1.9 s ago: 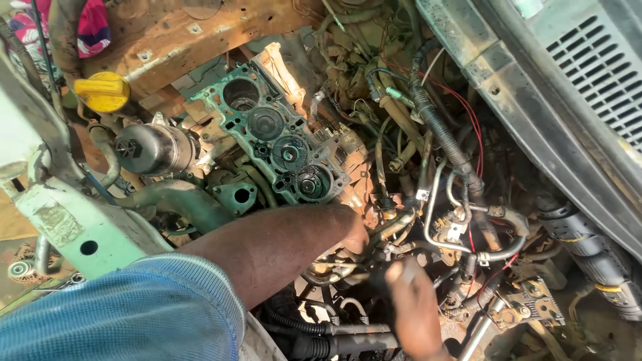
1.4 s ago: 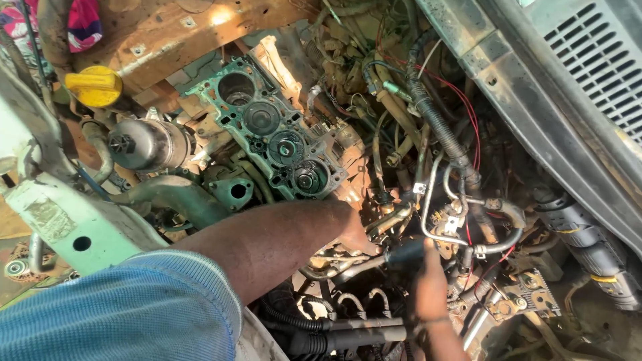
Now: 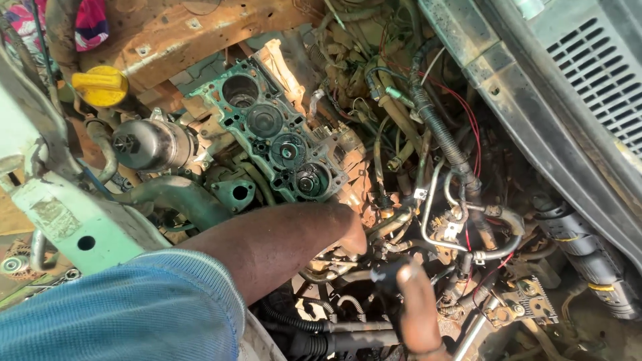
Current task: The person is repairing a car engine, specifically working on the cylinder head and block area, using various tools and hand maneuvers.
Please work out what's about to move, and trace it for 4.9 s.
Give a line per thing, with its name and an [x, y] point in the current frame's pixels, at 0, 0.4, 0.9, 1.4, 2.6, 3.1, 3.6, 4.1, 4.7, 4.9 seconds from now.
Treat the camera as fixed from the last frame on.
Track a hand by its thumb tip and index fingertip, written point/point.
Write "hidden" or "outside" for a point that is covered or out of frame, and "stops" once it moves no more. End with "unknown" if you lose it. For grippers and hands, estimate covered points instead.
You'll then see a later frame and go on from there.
ratchet wrench with black grip: [381, 276] [357, 314] [377, 260] [377, 284] [346, 311] [364, 303] [385, 266] [385, 261] [386, 262] [355, 309]
left hand: [378, 261]/[355, 236] [376, 261]/[356, 244] [381, 258]/[356, 240] [374, 258]/[353, 239] [367, 254]/[354, 238] [378, 257]/[353, 236] [380, 256]/[358, 235] [376, 258]/[357, 233] [373, 252]/[357, 236] [381, 257]/[355, 236]
right hand: [393, 279]/[390, 267] [364, 309]/[368, 289] [419, 242]/[397, 250] [384, 288]/[378, 280] [341, 329]/[348, 293] [362, 302]/[365, 286] [388, 272]/[386, 265] [409, 252]/[404, 251] [401, 257]/[397, 256] [339, 317]/[352, 285]

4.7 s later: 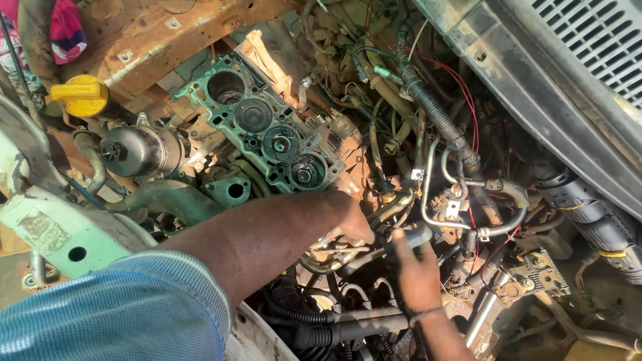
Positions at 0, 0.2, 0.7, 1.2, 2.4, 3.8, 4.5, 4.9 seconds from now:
ratchet wrench with black grip: [386, 250] [357, 299] [386, 251] [385, 259] [369, 283] [379, 247] [378, 241] [358, 298]
right hand: [401, 243]/[397, 242] [341, 308]/[353, 275] [414, 231]/[404, 246] [387, 259]/[381, 255] [355, 293]/[368, 259] [408, 225]/[397, 237] [410, 221]/[402, 236] [345, 321]/[355, 285]

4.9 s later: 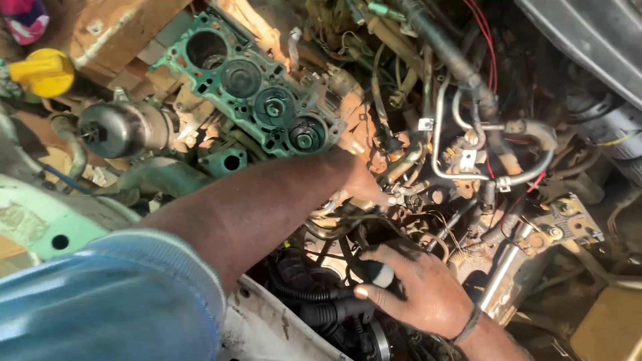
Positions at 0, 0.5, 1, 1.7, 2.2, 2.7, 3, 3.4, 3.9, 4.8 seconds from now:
ratchet wrench with black grip: [371, 270] [390, 241] [389, 215] [392, 225] [388, 215] [373, 255] hidden hidden hidden hidden
left hand: [387, 206]/[366, 189] [385, 208]/[362, 192] [380, 208]/[362, 194] [385, 211]/[362, 200] [381, 211]/[361, 196] [391, 216]/[366, 196] [392, 312]/[370, 262] [364, 296]/[353, 273] [359, 295]/[359, 265] [369, 294]/[363, 275]
right hand: [360, 293]/[367, 257] [380, 241]/[384, 237] [405, 195]/[406, 202] [398, 222]/[392, 224] [417, 192]/[412, 202] [379, 264]/[368, 240] [381, 265]/[374, 241] [363, 255]/[363, 243] [355, 261]/[351, 254] [358, 250]/[351, 246]

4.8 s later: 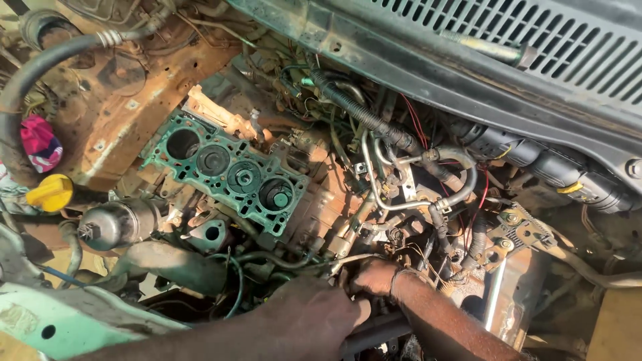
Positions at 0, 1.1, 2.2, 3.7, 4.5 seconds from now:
left hand: [337, 334]/[334, 316] [357, 314]/[342, 297] [380, 285]/[377, 267] [159, 264]/[154, 253] [150, 262]/[150, 256]
right hand: [367, 283]/[360, 280] [344, 261]/[334, 258] [352, 252]/[351, 252] [363, 258]/[359, 270] unknown

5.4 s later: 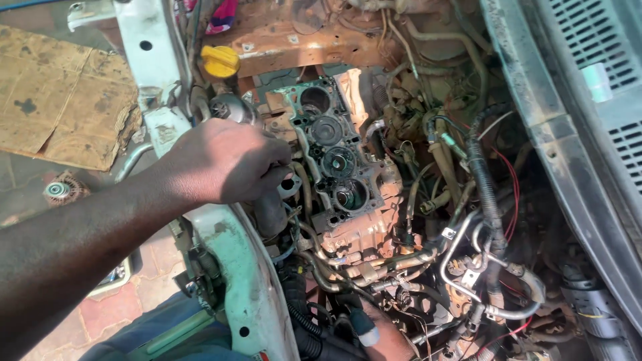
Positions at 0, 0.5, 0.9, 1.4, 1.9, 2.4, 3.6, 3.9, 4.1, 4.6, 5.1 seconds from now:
ratchet wrench with black grip: hidden hidden hidden [386, 293] [378, 307] [335, 330] [359, 326] [381, 301] [380, 305] [383, 295] [378, 304]
left hand: [281, 177]/[270, 166] [381, 274]/[363, 257] [378, 296]/[359, 263] [382, 289]/[358, 267] [374, 290]/[359, 260] [381, 288]/[365, 267] [377, 295]/[361, 261] [370, 285]/[360, 259] [380, 291]/[360, 260] [377, 286]/[359, 260] [368, 283]/[354, 266]

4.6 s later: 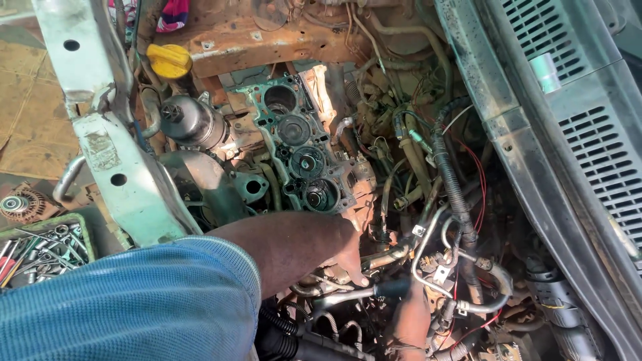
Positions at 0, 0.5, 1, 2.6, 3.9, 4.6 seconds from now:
ratchet wrench with black grip: [371, 291] [364, 302] [354, 322] [346, 325] hidden [356, 321]
right hand: [416, 283]/[404, 279] [383, 292]/[382, 286] [345, 314]/[349, 314] [327, 323]/[338, 315] [330, 324]/[343, 310] [343, 321]/[351, 308]

